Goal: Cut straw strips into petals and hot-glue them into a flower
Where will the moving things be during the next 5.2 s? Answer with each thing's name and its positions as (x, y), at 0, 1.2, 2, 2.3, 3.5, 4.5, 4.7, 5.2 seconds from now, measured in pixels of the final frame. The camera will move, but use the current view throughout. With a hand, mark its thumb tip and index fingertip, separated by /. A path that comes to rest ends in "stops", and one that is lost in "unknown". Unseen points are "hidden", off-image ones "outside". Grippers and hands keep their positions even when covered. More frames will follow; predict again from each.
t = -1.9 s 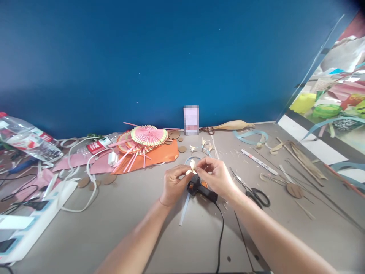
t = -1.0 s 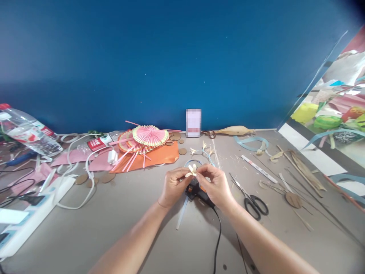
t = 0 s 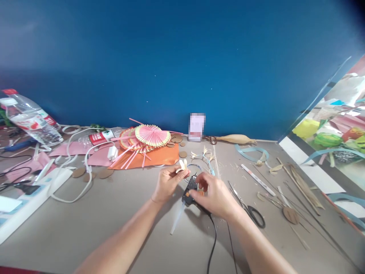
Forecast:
small cream straw flower: (182, 166) (182, 161) (183, 163) (183, 163) (186, 163) (184, 163) (184, 163) (180, 159)
black hot glue gun: (191, 190) (200, 179) (202, 178) (202, 177) (203, 178) (202, 178) (202, 177) (206, 174)
left hand: (188, 172)/(189, 172) (185, 166)/(186, 170) (186, 167)/(187, 173) (187, 167)/(187, 174) (188, 168)/(188, 174) (187, 169)/(187, 174) (187, 168)/(187, 174) (183, 164)/(183, 167)
right hand: (193, 191)/(196, 185) (197, 190)/(199, 188) (199, 187)/(203, 188) (200, 187)/(205, 189) (200, 186)/(208, 192) (200, 187)/(207, 192) (201, 187)/(208, 192) (206, 186)/(208, 182)

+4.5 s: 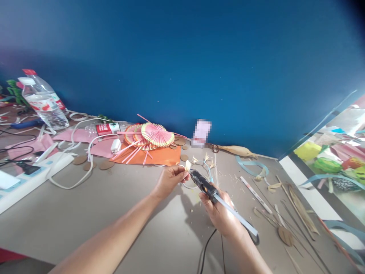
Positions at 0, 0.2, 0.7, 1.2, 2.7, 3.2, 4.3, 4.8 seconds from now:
small cream straw flower: (187, 167) (187, 167) (184, 162) (187, 164) (199, 184) (200, 184) (201, 185) (197, 184)
black hot glue gun: (203, 184) (203, 184) (207, 181) (189, 196) (196, 202) stops
left hand: (189, 172)/(188, 178) (189, 172)/(188, 178) (186, 167)/(185, 171) (189, 170)/(188, 176) (200, 190)/(199, 193) (200, 190)/(200, 194) (202, 192)/(201, 197) (199, 187)/(200, 191)
right hand: (200, 193)/(206, 199) (201, 193)/(207, 200) (205, 193)/(208, 189) (198, 200)/(195, 189) (203, 190)/(202, 184) (207, 190)/(203, 185) (206, 191)/(204, 187) (203, 192)/(201, 193)

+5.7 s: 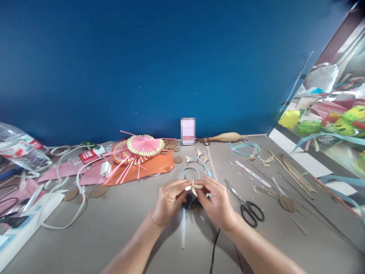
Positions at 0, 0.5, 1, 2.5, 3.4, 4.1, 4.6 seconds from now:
small cream straw flower: (193, 188) (193, 188) (193, 187) (191, 184) (182, 173) (183, 174) (180, 172)
left hand: (188, 190)/(195, 183) (188, 190)/(195, 183) (189, 190)/(194, 185) (190, 187)/(194, 189) (187, 179)/(188, 181) (187, 181)/(188, 182) (185, 178)/(186, 179)
right hand: (198, 188)/(192, 188) (197, 188)/(192, 189) (197, 187)/(192, 191) (196, 188)/(191, 190) (197, 186)/(193, 186) (208, 186)/(205, 189) (274, 193)/(270, 195)

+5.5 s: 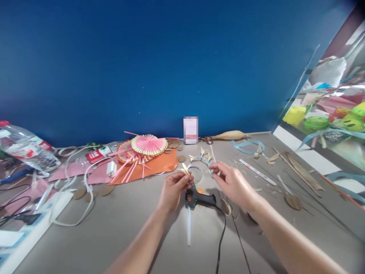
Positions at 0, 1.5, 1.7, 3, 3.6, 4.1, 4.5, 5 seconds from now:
small cream straw flower: (186, 170) (189, 173) (189, 173) (189, 174) (190, 176) (195, 184) (195, 183) (200, 187)
left hand: (191, 176)/(192, 177) (192, 178)/(193, 180) (193, 179)/(193, 181) (191, 178)/(192, 180) (192, 180)/(193, 185) (195, 187)/(196, 188) (196, 186)/(198, 189) (201, 191)/(201, 197)
right hand: (216, 176)/(210, 172) (197, 186)/(195, 186) (198, 188)/(195, 187) (198, 189)/(196, 188) (197, 190)/(195, 191) (197, 187)/(195, 189) (197, 188)/(194, 189) (210, 182)/(201, 177)

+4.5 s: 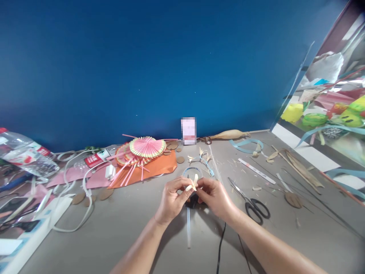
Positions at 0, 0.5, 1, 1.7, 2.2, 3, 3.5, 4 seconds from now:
small cream straw flower: (193, 185) (198, 189) (200, 192) (202, 194) (195, 186) (195, 187) (197, 189) (198, 189)
left hand: (194, 187)/(195, 191) (198, 193)/(199, 199) (200, 193)/(202, 199) (198, 193)/(202, 197) (197, 189)/(197, 192) (195, 189)/(194, 191) (196, 190)/(196, 192) (196, 190)/(197, 194)
right hand: (196, 189)/(193, 191) (208, 183)/(199, 178) (204, 189)/(206, 194) (202, 186)/(205, 192) (203, 183)/(199, 181) (200, 189)/(195, 192) (201, 194)/(200, 194) (202, 192)/(200, 194)

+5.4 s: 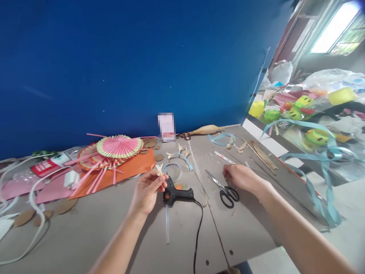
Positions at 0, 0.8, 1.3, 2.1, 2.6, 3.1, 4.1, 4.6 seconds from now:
small cream straw flower: (159, 169) (154, 166) (158, 166) (163, 168) (171, 174) (168, 177) (173, 181) (173, 183)
left hand: (164, 177)/(160, 178) (160, 173)/(157, 174) (162, 173)/(162, 171) (166, 175)/(165, 174) (172, 182)/(171, 180) (170, 183)/(174, 188) (170, 185)/(174, 181) (169, 187)/(174, 183)
right hand: (231, 175)/(226, 175) (188, 160)/(188, 158) (194, 166)/(191, 167) (184, 169)/(181, 169) (173, 182)/(171, 185) (169, 187)/(166, 195) (174, 182)/(175, 184) (176, 182)/(178, 185)

